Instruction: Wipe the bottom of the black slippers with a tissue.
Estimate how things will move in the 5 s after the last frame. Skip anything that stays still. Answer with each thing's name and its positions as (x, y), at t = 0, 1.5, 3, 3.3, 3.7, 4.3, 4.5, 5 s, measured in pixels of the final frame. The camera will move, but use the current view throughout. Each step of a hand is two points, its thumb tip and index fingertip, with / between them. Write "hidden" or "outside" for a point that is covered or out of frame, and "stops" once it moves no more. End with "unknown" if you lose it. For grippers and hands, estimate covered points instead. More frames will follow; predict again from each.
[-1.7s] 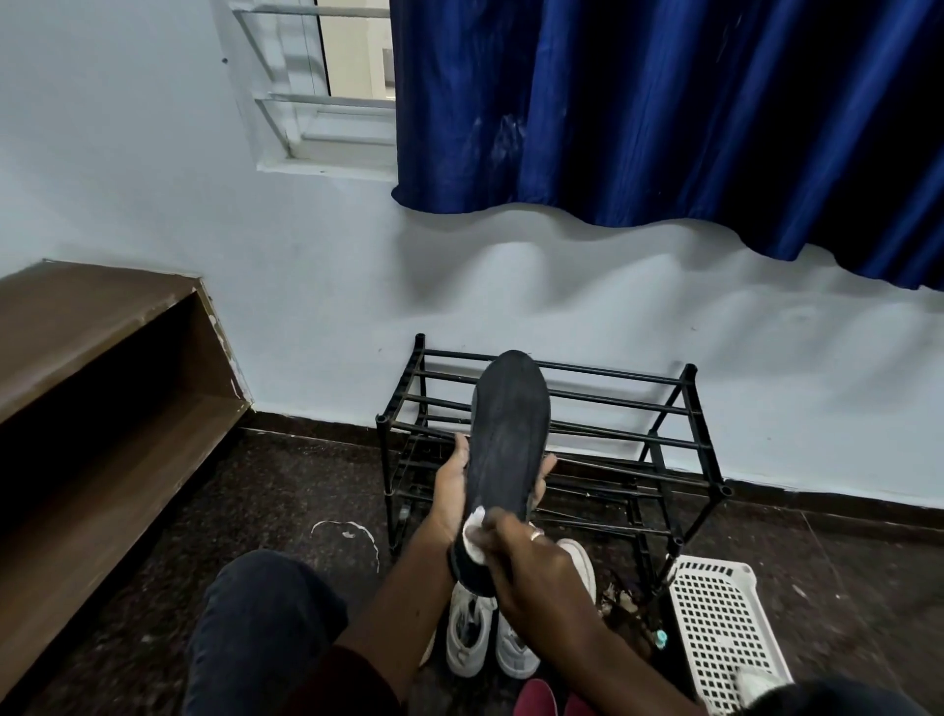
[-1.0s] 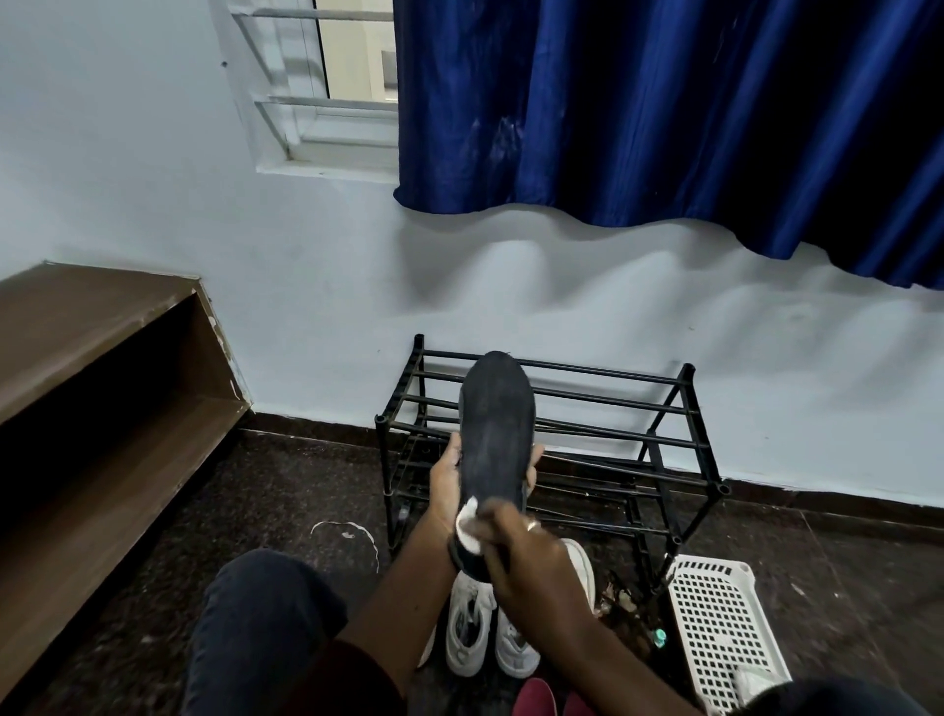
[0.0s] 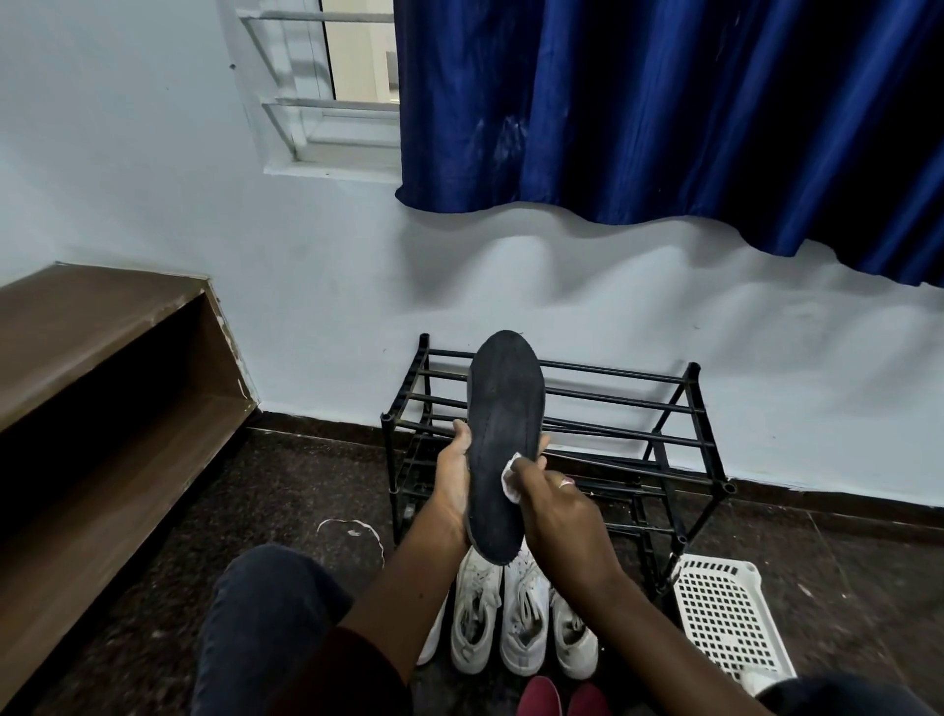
black slipper insole: (503, 444) (515, 509) (510, 534) (510, 524) (519, 531) stops
crumpled white tissue: (510, 478) (502, 451) (526, 435) (507, 456) (524, 442) (541, 413) stops
left hand: (465, 415)/(531, 421) (521, 442)/(549, 457) (537, 456)/(560, 469) (536, 438)/(558, 453) (547, 451)/(567, 464) (544, 435)/(566, 456) (534, 439)/(563, 459) (549, 438)/(568, 461)
right hand: (521, 498)/(513, 467) (525, 478)/(499, 474) (544, 459)/(531, 458) (533, 478)/(514, 478) (544, 461)/(530, 470) (561, 432)/(545, 437) (557, 434)/(542, 435) (558, 442)/(541, 442)

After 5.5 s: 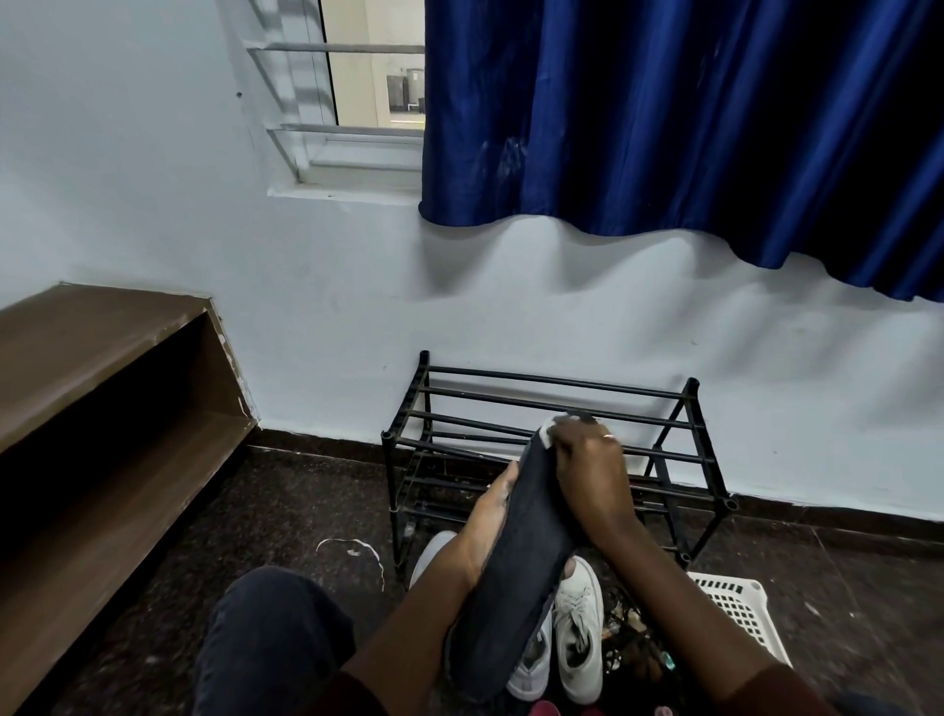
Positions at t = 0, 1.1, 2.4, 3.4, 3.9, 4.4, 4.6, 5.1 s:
black slipper insole: (527, 552) (517, 545) (504, 506) (506, 536) (514, 557) (509, 532) (515, 552) (505, 532)
crumpled white tissue: (549, 433) (527, 461) (520, 501) (500, 451) (520, 454) (492, 576) (523, 454) (495, 571)
left hand: (535, 458)/(569, 483) (529, 452)/(557, 471) (476, 441)/(530, 455) (488, 454)/(534, 472) (498, 476)/(545, 493) (479, 457)/(534, 477) (498, 472)/(545, 488) (482, 467)/(528, 478)
right hand: (572, 453)/(555, 454) (547, 484)/(531, 491) (536, 534)/(520, 533) (531, 474)/(511, 471) (546, 484)/(529, 477) (516, 600)/(498, 596) (546, 481)/(534, 480) (511, 558)/(495, 565)

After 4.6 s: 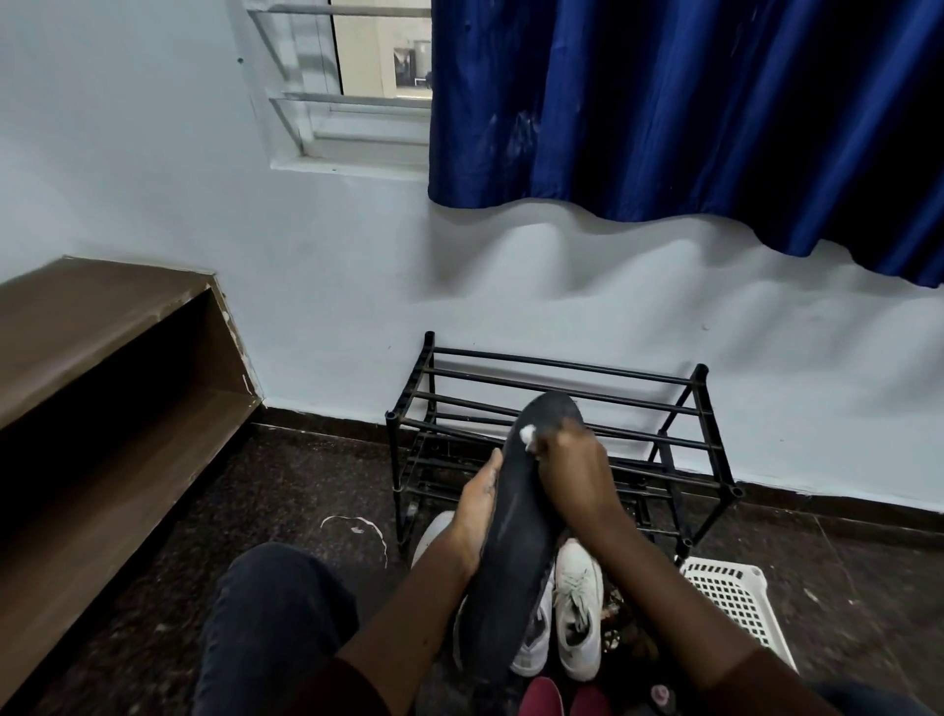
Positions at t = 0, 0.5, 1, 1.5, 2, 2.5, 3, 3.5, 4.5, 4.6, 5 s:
black slipper insole: (518, 534) (508, 514) (519, 548) (506, 539) (505, 538) (508, 542) (510, 524) (509, 539) (487, 525) (490, 531) (496, 511)
crumpled white tissue: (528, 437) (498, 552) (544, 429) (556, 470) (534, 486) (506, 521) (491, 545) (487, 575) (505, 472) (521, 451) (473, 532)
left hand: (503, 455)/(550, 471) (486, 449)/(533, 461) (506, 474)/(553, 500) (483, 458)/(540, 484) (480, 454)/(542, 476) (485, 464)/(525, 475) (488, 464)/(527, 473) (493, 479)/(523, 490) (478, 443)/(532, 474) (492, 456)/(535, 481) (466, 439)/(531, 459)
right hand: (551, 464)/(538, 463) (514, 541)/(498, 547) (550, 427)/(545, 435) (568, 481)/(554, 451) (534, 489)/(544, 469) (519, 520)/(521, 541) (504, 548)/(493, 550) (493, 585)/(486, 589) (511, 500)/(512, 501) (528, 462)/(533, 465) (480, 539)/(486, 544)

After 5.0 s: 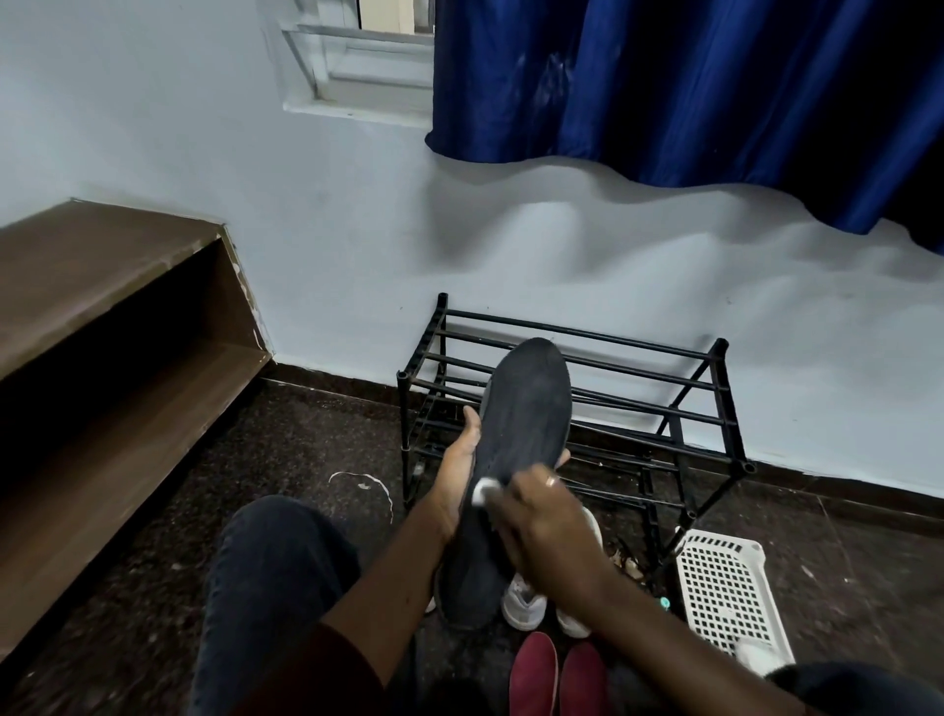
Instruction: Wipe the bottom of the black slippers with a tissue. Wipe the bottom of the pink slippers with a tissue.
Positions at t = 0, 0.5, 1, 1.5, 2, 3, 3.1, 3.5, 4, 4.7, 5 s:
black slipper insole: (509, 472) (516, 483) (510, 508) (505, 595) (480, 660) (466, 657) (466, 657) (466, 657) (466, 657) hidden hidden
crumpled white tissue: (485, 492) (470, 547) (484, 580) (578, 499) (495, 691) outside outside outside (551, 635) (541, 513) (563, 405)
pink slipper insole: (534, 683) (534, 683) (534, 683) (534, 683) (534, 683) (534, 683) (537, 602) (550, 601) (572, 589) (576, 438) (594, 401)
left hand: (481, 400)/(547, 423) (476, 407)/(555, 437) (478, 443)/(527, 468) (484, 528)/(502, 536) (456, 669)/(461, 670) (489, 715)/(486, 694) outside outside (519, 578)/(546, 574) (537, 423)/(596, 433) (561, 394)/(614, 406)
right hand: (493, 499)/(498, 504) (481, 537)/(480, 541) (491, 592)/(491, 587) (579, 499)/(574, 501) (495, 704)/(494, 698) outside outside outside (555, 634)/(555, 630) (557, 534)/(537, 529) (575, 425)/(561, 419)

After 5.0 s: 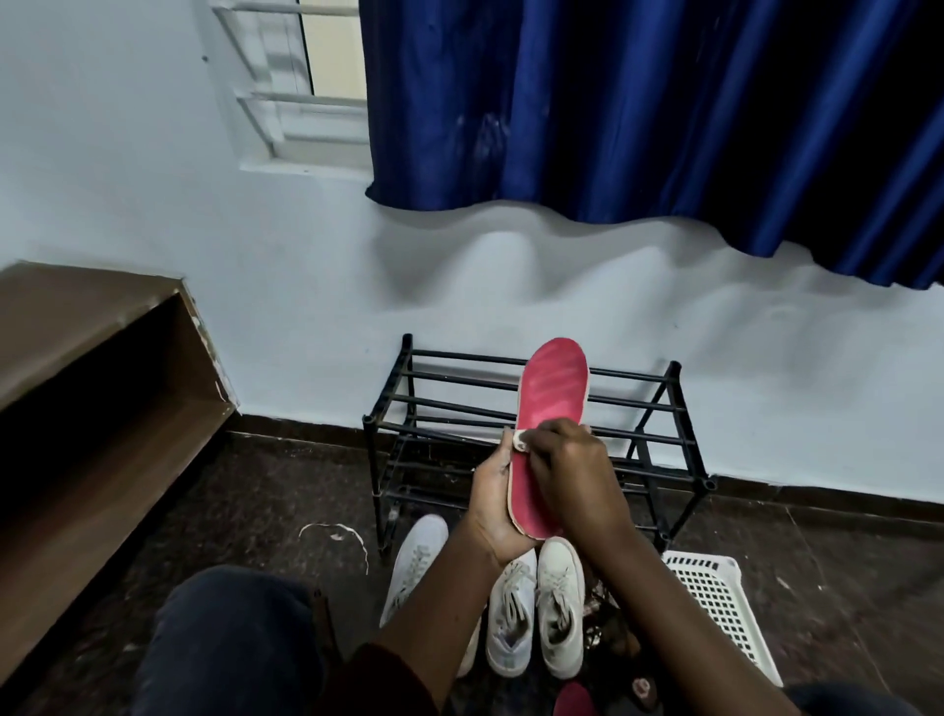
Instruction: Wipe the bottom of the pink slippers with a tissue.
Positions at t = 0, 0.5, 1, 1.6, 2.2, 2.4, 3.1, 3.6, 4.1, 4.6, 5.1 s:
crumpled white tissue: (521, 440) (534, 446) (552, 365) (458, 485) (458, 499) (464, 450) (475, 442) (468, 472) (489, 483) (485, 424) (495, 446)
pink slipper insole: (546, 435) (515, 419) (488, 402) (482, 417) (482, 418) (490, 421) (498, 430) (476, 421) (474, 410) (483, 417) (495, 431)
left hand: (519, 429)/(572, 437) (479, 409)/(541, 423) (456, 392)/(512, 397) (453, 407)/(509, 408) (447, 417)/(503, 417) (449, 415)/(512, 419) (466, 415)/(520, 426) (454, 413)/(509, 424) (446, 409)/(501, 419) (458, 416)/(509, 424) (469, 431)/(521, 441)
right hand: (533, 459)/(520, 454) (542, 436)/(529, 421) (556, 358)/(550, 339) (470, 502)/(449, 494) (473, 501)/(458, 493) (477, 470)/(465, 465) (488, 457)/(475, 457) (481, 494)/(465, 483) (509, 489)/(488, 476) (499, 437)/(486, 422) (513, 455)/(498, 448)

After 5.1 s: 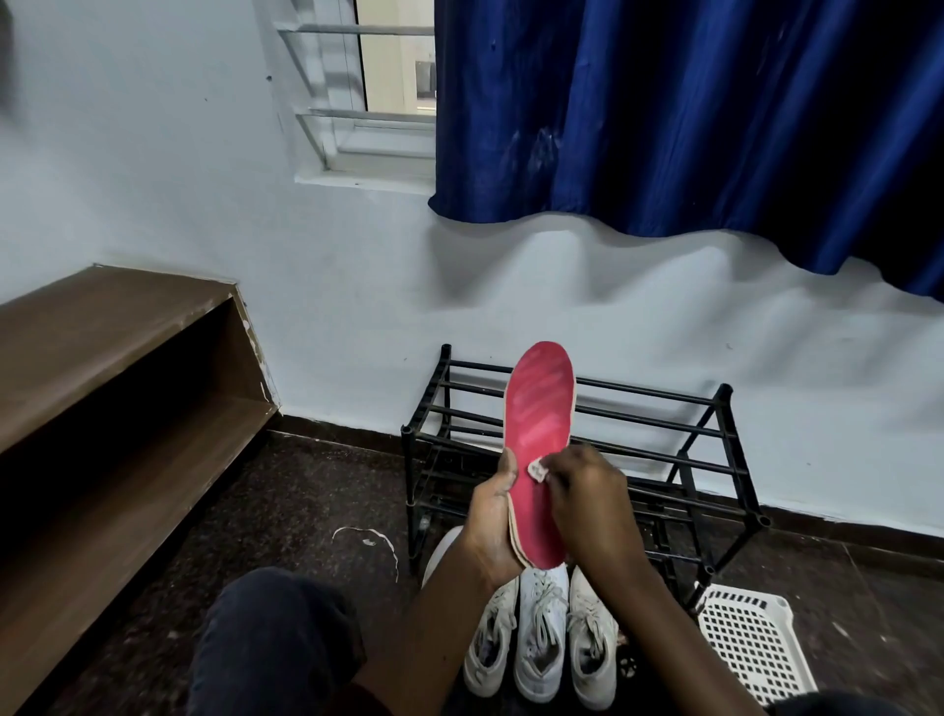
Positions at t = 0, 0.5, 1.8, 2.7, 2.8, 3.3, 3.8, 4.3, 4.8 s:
crumpled white tissue: (538, 469) (524, 527) (492, 561) (507, 521) (497, 530) (522, 497) (519, 513) (514, 551) (519, 545)
pink slipper insole: (537, 452) (522, 453) (511, 464) (527, 490) (519, 485) (542, 491) (542, 486) (528, 475) (525, 464)
left hand: (512, 452)/(566, 466) (492, 449)/(554, 462) (483, 444)/(550, 452) (500, 476)/(567, 497) (490, 474)/(557, 491) (512, 474)/(570, 486) (511, 471)/(573, 486) (498, 458)/(566, 473) (492, 445)/(563, 461)
right hand: (557, 480)/(541, 472) (546, 531)/(524, 519) (532, 580)/(494, 573) (522, 546)/(510, 533) (509, 556)/(498, 547) (534, 502)/(527, 477) (535, 507)/(530, 481) (525, 545)/(532, 513) (531, 539)/(535, 514)

